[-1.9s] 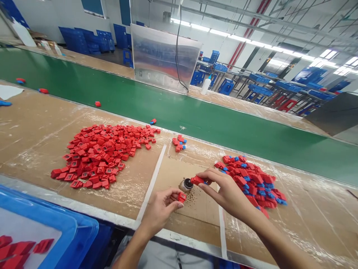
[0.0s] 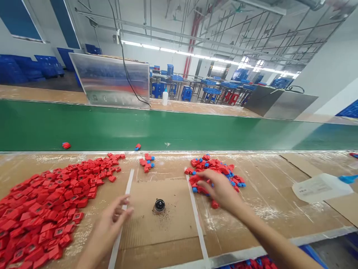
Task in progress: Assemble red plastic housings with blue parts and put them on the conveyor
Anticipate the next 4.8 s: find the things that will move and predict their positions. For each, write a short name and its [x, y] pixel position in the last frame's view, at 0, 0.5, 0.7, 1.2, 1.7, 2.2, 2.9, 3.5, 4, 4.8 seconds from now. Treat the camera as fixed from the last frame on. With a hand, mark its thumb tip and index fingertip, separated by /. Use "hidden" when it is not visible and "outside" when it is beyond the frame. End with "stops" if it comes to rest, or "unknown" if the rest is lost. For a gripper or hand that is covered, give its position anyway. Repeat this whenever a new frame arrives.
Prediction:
red plastic housing: hidden hidden [112, 186] [120, 200] [138, 219] [141, 224] [148, 227] [155, 232] [155, 233] [154, 240]
red piece with blue tip: [138, 147] [138, 147] [138, 147] [157, 156] [176, 204] [165, 204] [160, 210] [156, 221] [155, 234] [155, 242]
left hand: [131, 208]/[130, 197] [113, 181]/[116, 180] [116, 185]/[118, 182] [119, 196]/[124, 194] [138, 208]/[143, 206] [145, 227]/[148, 216] [151, 231]/[153, 225] [159, 240]/[159, 229] [159, 241]/[162, 229] [157, 242]/[163, 241]
right hand: [199, 182]/[194, 179] [183, 153]/[182, 154] [148, 148]/[151, 150] [156, 157]/[157, 156] [180, 204]/[176, 201] [171, 202]/[165, 198] [166, 209]/[164, 209] [164, 220]/[162, 214] [161, 231]/[157, 227] [161, 239]/[158, 246]

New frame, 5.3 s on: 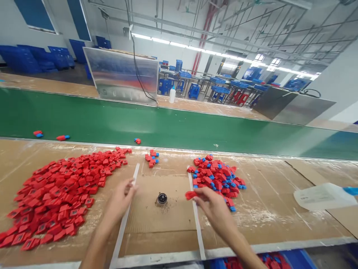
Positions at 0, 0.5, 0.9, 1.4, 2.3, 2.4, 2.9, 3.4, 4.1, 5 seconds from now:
red piece with blue tip: [194, 194] [213, 155] hidden hidden hidden hidden hidden hidden hidden hidden
red plastic housing: hidden hidden [132, 165] [129, 182] [134, 195] [135, 196] [140, 207] [148, 207] stops
red piece with blue tip: [138, 141] [138, 141] [138, 141] [153, 144] [182, 200] [183, 200] [183, 197] [170, 195] [163, 199] [163, 200]
left hand: [137, 187]/[137, 180] [131, 166]/[128, 169] [133, 165]/[133, 163] [132, 178]/[135, 178] [131, 199]/[139, 190] [130, 202]/[137, 192] [138, 208]/[143, 205] [152, 211]/[151, 203] [151, 212]/[153, 206] [151, 207]/[156, 201]
right hand: [195, 197]/[192, 194] [215, 156]/[214, 156] [175, 145]/[175, 146] [151, 147]/[153, 145] [184, 199]/[190, 201] [184, 200]/[189, 201] [186, 199]/[186, 200] [177, 197]/[172, 194] [170, 201]/[166, 197] [170, 202]/[167, 198]

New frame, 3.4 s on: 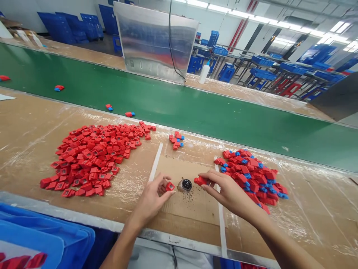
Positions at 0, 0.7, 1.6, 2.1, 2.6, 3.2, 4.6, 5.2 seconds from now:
red plastic housing: [169, 186] [170, 185] [171, 183] [167, 186] [175, 197] [178, 196] [179, 202] [177, 201]
red piece with blue tip: [201, 181] [191, 183] [191, 184] [191, 184] [193, 182] [196, 184] [183, 202] [183, 203]
left hand: [174, 190]/[173, 182] [172, 191]/[174, 186] [173, 186]/[178, 182] [170, 190]/[170, 188] [175, 205]/[178, 195] [182, 205]/[180, 196] [181, 210]/[186, 203] [180, 211]/[185, 203]
right hand: [203, 184]/[198, 179] [194, 186]/[189, 181] [195, 187]/[191, 182] [195, 187]/[190, 183] [195, 185]/[191, 180] [196, 181]/[191, 181] [185, 206]/[179, 201] [184, 206]/[179, 206]

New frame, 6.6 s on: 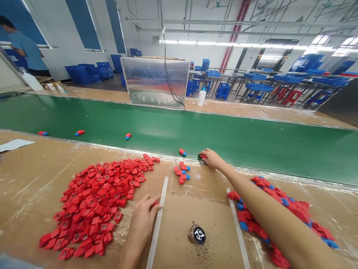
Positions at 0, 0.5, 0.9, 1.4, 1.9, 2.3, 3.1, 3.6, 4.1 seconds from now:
red plastic housing: [156, 203] [154, 218] [170, 230] [181, 239] [184, 241] [186, 246] [192, 254] [192, 255] [189, 258]
red piece with blue tip: [202, 156] [218, 189] [223, 233] [215, 238] [212, 241] [211, 242] [200, 254] [199, 257] [196, 258]
left hand: [160, 202]/[163, 196] [160, 216]/[162, 209] [175, 228]/[176, 216] [188, 246]/[184, 230] [191, 252]/[188, 235] [193, 258]/[190, 241] [198, 267]/[197, 251] [197, 267]/[196, 252] outside/[196, 265]
right hand: [199, 156]/[199, 154] [215, 184]/[209, 182] [221, 235]/[213, 229] [215, 240]/[208, 234] [213, 244]/[208, 241] [212, 245]/[206, 242] [203, 259]/[198, 252] [201, 262]/[197, 258] [199, 265]/[193, 268]

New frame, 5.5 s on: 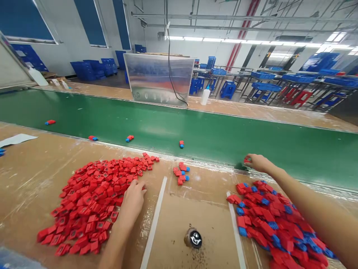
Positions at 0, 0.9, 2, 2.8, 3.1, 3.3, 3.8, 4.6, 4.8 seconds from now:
red plastic housing: hidden [176, 243] [185, 261] outside [183, 267] outside outside hidden hidden
red piece with blue tip: [247, 160] [212, 257] outside outside outside outside outside hidden hidden
red plastic housing: hidden hidden hidden hidden hidden hidden hidden [148, 187] [152, 200]
red piece with blue tip: [182, 144] [182, 144] [182, 144] [182, 144] [182, 144] [182, 144] [182, 144] [218, 155] [228, 158]
left hand: [143, 189]/[146, 190] [181, 254]/[184, 237] outside/[191, 255] outside outside outside/[188, 249] [165, 168]/[163, 166] [152, 187]/[153, 183] [160, 202]/[157, 202]
right hand: [242, 155]/[243, 155] [215, 253]/[209, 243] outside/[192, 256] outside outside outside/[193, 260] outside unknown

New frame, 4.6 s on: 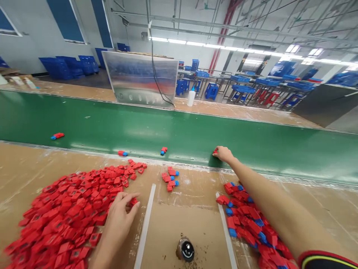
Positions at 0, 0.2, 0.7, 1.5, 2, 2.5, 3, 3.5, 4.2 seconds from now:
red plastic housing: [134, 201] [139, 217] [164, 251] [165, 266] outside outside outside outside [318, 267]
red piece with blue tip: [214, 154] [216, 156] [218, 230] [202, 233] [202, 235] [202, 240] [198, 254] [191, 259] [319, 268]
left hand: [138, 200]/[140, 195] [148, 218]/[144, 218] [167, 252]/[168, 249] outside/[172, 257] outside/[175, 267] outside outside outside [148, 176]/[148, 171]

